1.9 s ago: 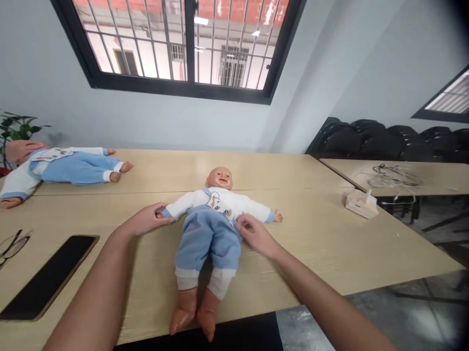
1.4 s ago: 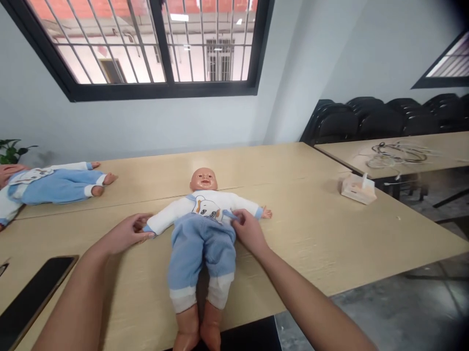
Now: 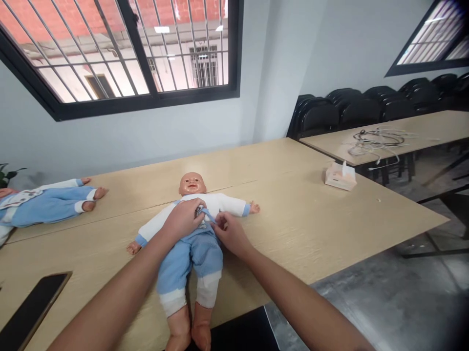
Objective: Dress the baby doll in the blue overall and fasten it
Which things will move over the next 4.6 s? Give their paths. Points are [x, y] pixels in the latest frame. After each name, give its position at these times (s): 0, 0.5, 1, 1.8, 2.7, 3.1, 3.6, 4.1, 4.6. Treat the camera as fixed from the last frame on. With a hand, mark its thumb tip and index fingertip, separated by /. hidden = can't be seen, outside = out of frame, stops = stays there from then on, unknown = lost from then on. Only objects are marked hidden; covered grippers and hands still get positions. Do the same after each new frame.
baby doll in white shirt: [191, 236] [194, 239] [193, 239] [192, 240] [190, 243] [187, 244] [188, 246] stops
blue doll overall: [191, 249] [195, 248] [194, 247] [193, 249] [189, 254] [185, 256] [191, 262] stops
left hand: [202, 212]/[204, 209] [206, 212]/[207, 210] [204, 216]/[206, 218] [199, 212]/[203, 210] [198, 209]/[201, 206] [201, 211]/[199, 208] [209, 224]/[204, 221] [205, 227]/[201, 220] [212, 229]/[213, 218]
right hand: [213, 223]/[216, 224] [223, 220]/[226, 223] [224, 222]/[224, 227] [223, 230]/[221, 231] [214, 216]/[204, 212] [213, 212]/[210, 219] [217, 210]/[214, 216] [217, 209]/[213, 215] [219, 206]/[218, 213]

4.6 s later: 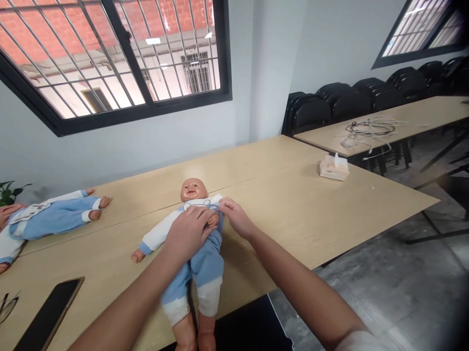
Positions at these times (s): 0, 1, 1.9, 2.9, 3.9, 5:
baby doll in white shirt: [193, 245] [196, 247] [193, 248] [195, 248] [195, 250] [196, 222]
blue doll overall: [196, 259] [192, 270] [187, 272] [194, 263] [195, 263] [198, 228]
left hand: [215, 225]/[215, 215] [196, 244]/[209, 232] [192, 242]/[201, 227] [186, 257]/[191, 250] [209, 305]/[211, 286] [187, 277]/[188, 279]
right hand: [219, 203]/[219, 210] [215, 195]/[216, 201] [208, 199]/[206, 202] [232, 217]/[227, 210] [223, 255]/[228, 234] [201, 304]/[197, 297]

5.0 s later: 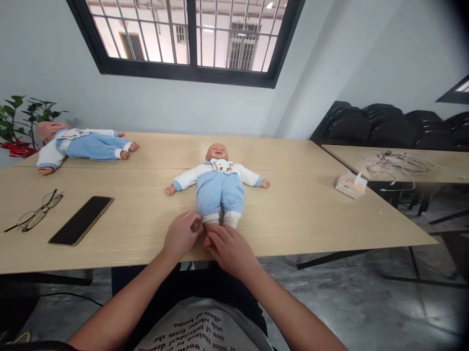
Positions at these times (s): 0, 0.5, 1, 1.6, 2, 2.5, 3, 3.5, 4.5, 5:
blue doll overall: [220, 191] [218, 195] [219, 196] [216, 200] [216, 201] [215, 199] [219, 200] stops
left hand: [200, 225]/[201, 226] [197, 231]/[196, 236] [215, 250]/[218, 237] [223, 251]/[225, 245] [221, 252]/[220, 243] [221, 259]/[218, 245] [199, 181]/[198, 183] [196, 179]/[197, 184] [196, 182]/[194, 180] [200, 185]/[200, 184]
right hand: [210, 245]/[208, 239] [209, 248]/[207, 237] [225, 240]/[219, 234] [233, 236]/[231, 237] [236, 231]/[235, 240] [248, 208]/[246, 218] [240, 184]/[239, 187] [242, 185]/[243, 188] [240, 185]/[241, 189] [238, 179]/[238, 181]

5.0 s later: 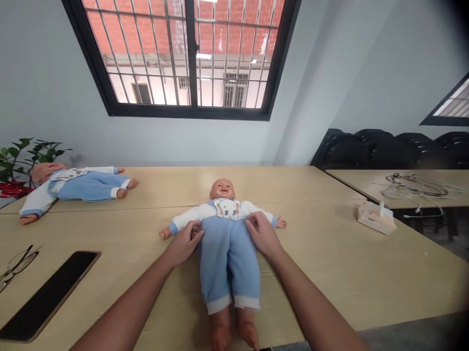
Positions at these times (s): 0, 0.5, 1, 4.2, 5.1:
baby doll in white shirt: [226, 232] [223, 232] [223, 233] [319, 184] [319, 184]
blue doll overall: [228, 250] [225, 249] [226, 250] [309, 186] [309, 186]
left hand: [202, 230]/[202, 227] [195, 237]/[192, 240] [196, 238]/[192, 243] [202, 252]/[197, 257] [202, 254]/[196, 261]
right hand: [246, 220]/[247, 222] [243, 222]/[244, 223] [243, 222]/[243, 223] [269, 209]/[270, 219] [231, 248]/[237, 253]

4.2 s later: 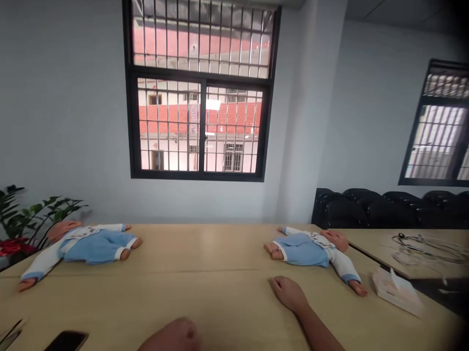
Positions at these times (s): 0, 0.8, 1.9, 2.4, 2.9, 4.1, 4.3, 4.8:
baby doll in white shirt: [314, 250] [314, 250] [305, 246] [305, 246] [304, 248] [245, 317] [248, 318] [245, 312]
blue doll overall: [305, 251] [305, 251] [298, 248] [299, 247] [297, 251] [248, 339] [252, 340] [248, 339]
right hand: [271, 277]/[274, 291] [233, 333]/[240, 342] [271, 256]/[274, 244] [272, 257]/[269, 255] [270, 265]/[269, 266] outside outside [259, 349]/[245, 343]

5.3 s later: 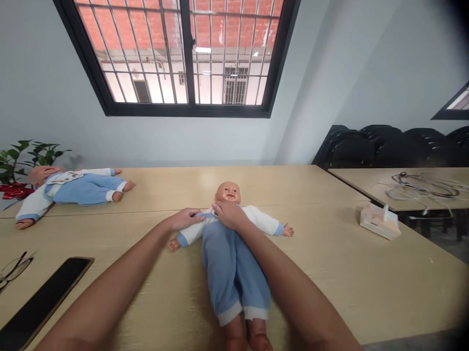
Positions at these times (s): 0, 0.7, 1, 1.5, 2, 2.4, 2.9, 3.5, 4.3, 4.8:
baby doll in white shirt: [229, 240] [219, 239] [215, 240] [216, 236] [219, 237] [220, 242] [220, 248] [218, 241] [218, 232] [218, 233]
blue doll overall: [233, 261] [220, 260] [213, 259] [216, 255] [214, 259] [211, 263] [215, 270] [221, 268] [236, 316] outside
left hand: [206, 218]/[201, 222] [190, 249]/[189, 233] [190, 240]/[191, 234] [192, 211]/[194, 206] [226, 206]/[230, 208] [226, 209]/[231, 211] [225, 218]/[230, 221] [224, 225]/[220, 214] [220, 218]/[217, 205] [218, 217]/[217, 205]
right hand: [214, 205]/[215, 212] [211, 200]/[210, 208] [215, 200]/[212, 205] [233, 207]/[230, 209] [236, 210]/[238, 217] [251, 223]/[258, 233] [266, 282]/[266, 289] [229, 314]/[226, 288] outside unknown

